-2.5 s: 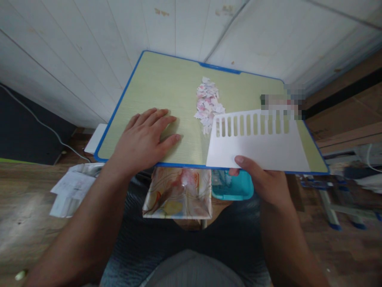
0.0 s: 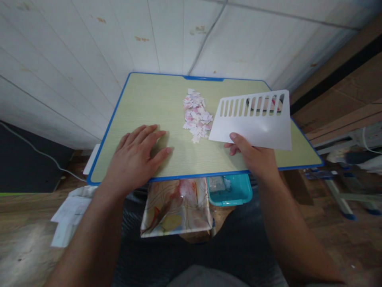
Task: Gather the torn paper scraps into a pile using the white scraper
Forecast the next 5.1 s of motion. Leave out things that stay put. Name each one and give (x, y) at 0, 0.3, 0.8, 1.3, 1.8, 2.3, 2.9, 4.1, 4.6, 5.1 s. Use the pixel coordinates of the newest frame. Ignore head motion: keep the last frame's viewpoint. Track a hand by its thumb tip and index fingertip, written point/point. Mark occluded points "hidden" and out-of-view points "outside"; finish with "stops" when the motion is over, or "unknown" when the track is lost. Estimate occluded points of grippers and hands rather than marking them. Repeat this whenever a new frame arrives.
white slotted plastic scraper: (252, 120) (244, 112) (244, 115) (239, 115) (243, 115) (247, 116) (243, 119) (254, 113) (245, 115) (247, 120)
left hand: (168, 149)/(167, 134) (168, 149)/(165, 134) (168, 149)/(166, 134) (168, 149)/(166, 134) (168, 149)/(166, 135) (168, 149)/(165, 134) (169, 149)/(166, 134) (168, 143)/(165, 132) (167, 141)/(165, 131) (160, 125)/(161, 118)
right hand: (230, 135)/(232, 150) (221, 129)/(225, 147) (221, 130)/(223, 146) (218, 131)/(224, 149) (220, 131)/(224, 149) (223, 135)/(227, 148) (222, 136)/(227, 146) (234, 126)/(238, 128) (227, 127)/(229, 128) (232, 139)/(234, 145)

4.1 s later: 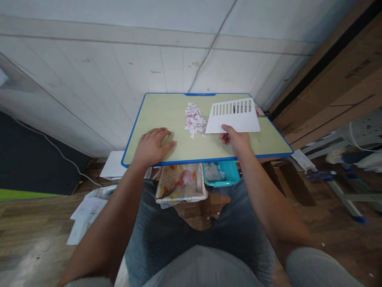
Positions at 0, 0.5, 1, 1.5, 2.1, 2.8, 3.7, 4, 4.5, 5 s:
white slotted plastic scraper: (233, 116) (228, 118) (229, 122) (239, 133) (235, 128) (229, 119) (234, 117) (233, 115) (236, 114) (230, 115)
left hand: (173, 141)/(171, 134) (172, 140)/(170, 134) (167, 129)/(168, 124) (169, 118)/(169, 114) (169, 116)/(169, 116) (173, 117)/(175, 116) (174, 120)/(175, 118) (173, 119)/(174, 118) (171, 115)/(174, 115) (171, 115)/(174, 115)
right hand: (220, 126)/(224, 128) (216, 128)/(218, 129) (220, 136)/(222, 140) (229, 144)/(234, 146) (227, 142)/(230, 148) (217, 129)/(220, 136) (221, 126)/(223, 132) (220, 124)/(222, 131) (220, 120)/(223, 130) (221, 126)/(224, 130)

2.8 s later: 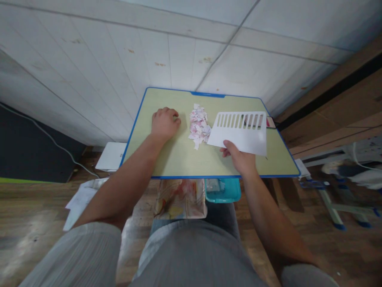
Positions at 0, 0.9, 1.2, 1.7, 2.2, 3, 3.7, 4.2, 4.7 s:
white slotted plastic scraper: (239, 132) (245, 130) (245, 128) (248, 127) (242, 128) (241, 131) (237, 128) (234, 128) (230, 141)
left hand: (177, 119)/(179, 117) (178, 122)/(179, 120) (177, 121)/(178, 119) (176, 117)/(178, 116) (176, 116)/(178, 116) (176, 116)/(179, 115) (176, 117)/(178, 116) (172, 135)/(170, 126) (174, 136)/(173, 127)
right hand: (225, 141)/(227, 148) (229, 137)/(231, 143) (228, 135)/(230, 142) (230, 132)/(231, 141) (229, 139)/(232, 142) (230, 142)/(234, 146) (223, 137)/(225, 147) (221, 139)/(222, 149) (217, 155)/(221, 162)

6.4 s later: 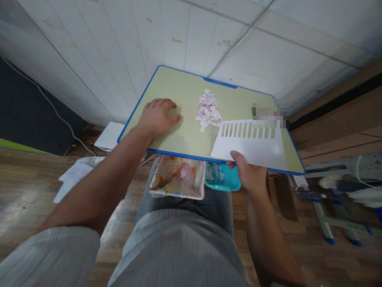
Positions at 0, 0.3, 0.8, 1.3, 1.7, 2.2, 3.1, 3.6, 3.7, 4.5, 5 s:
white slotted plastic scraper: (249, 143) (241, 136) (241, 136) (262, 136) (254, 137) (238, 139) (262, 131) (252, 128) (249, 130) (239, 137) (248, 135)
right hand: (232, 151)/(234, 164) (224, 147)/(225, 158) (225, 147)/(227, 158) (242, 142)/(242, 150) (235, 145)/(235, 156) (220, 148)/(223, 160) (240, 137)/(239, 144) (233, 135)/(234, 148) (231, 138)/(231, 151) (222, 148)/(224, 160) (230, 145)/(232, 155)

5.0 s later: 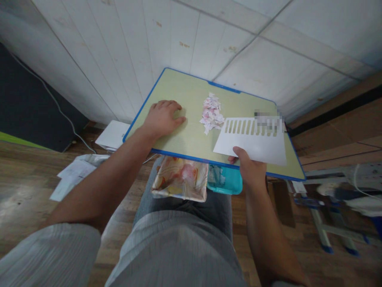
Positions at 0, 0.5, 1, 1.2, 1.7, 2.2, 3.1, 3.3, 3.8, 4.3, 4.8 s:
white slotted plastic scraper: (251, 140) (241, 142) (260, 130) (255, 127) (254, 126) (253, 130) (241, 138) (240, 137) (231, 137) stops
right hand: (233, 148)/(235, 158) (224, 153)/(227, 166) (240, 133)/(240, 142) (236, 132)/(237, 141) (235, 132)/(235, 140) (235, 136)/(234, 147) (224, 146)/(224, 156) (223, 146)/(223, 157) (217, 149)/(218, 161) (216, 148)/(216, 159) (215, 148)/(219, 158)

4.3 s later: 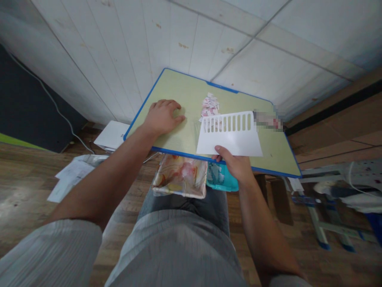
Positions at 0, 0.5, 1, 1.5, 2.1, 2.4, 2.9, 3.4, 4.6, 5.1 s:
white slotted plastic scraper: (229, 134) (228, 134) (247, 129) (242, 118) (249, 125) (254, 129) (262, 130) (258, 138) (253, 138) (255, 140)
small torn paper scrap: hidden hidden hidden hidden hidden (214, 138) (220, 136) (222, 156) (226, 162) (226, 166)
left hand: (182, 117)/(181, 110) (183, 116)/(181, 109) (181, 116)/(180, 109) (189, 100)/(191, 96) (190, 101)/(192, 99) (190, 101)/(193, 99) (190, 101)/(193, 99) (194, 101)/(194, 98) (193, 105)/(197, 102) (194, 106)/(197, 102)
right hand: (215, 146)/(215, 157) (214, 146)/(217, 156) (232, 131)/(230, 135) (224, 123)/(221, 135) (230, 132)/(231, 141) (235, 135)/(235, 144) (241, 135)/(238, 145) (242, 146)/(247, 151) (241, 148)/(246, 150) (244, 149)/(250, 153)

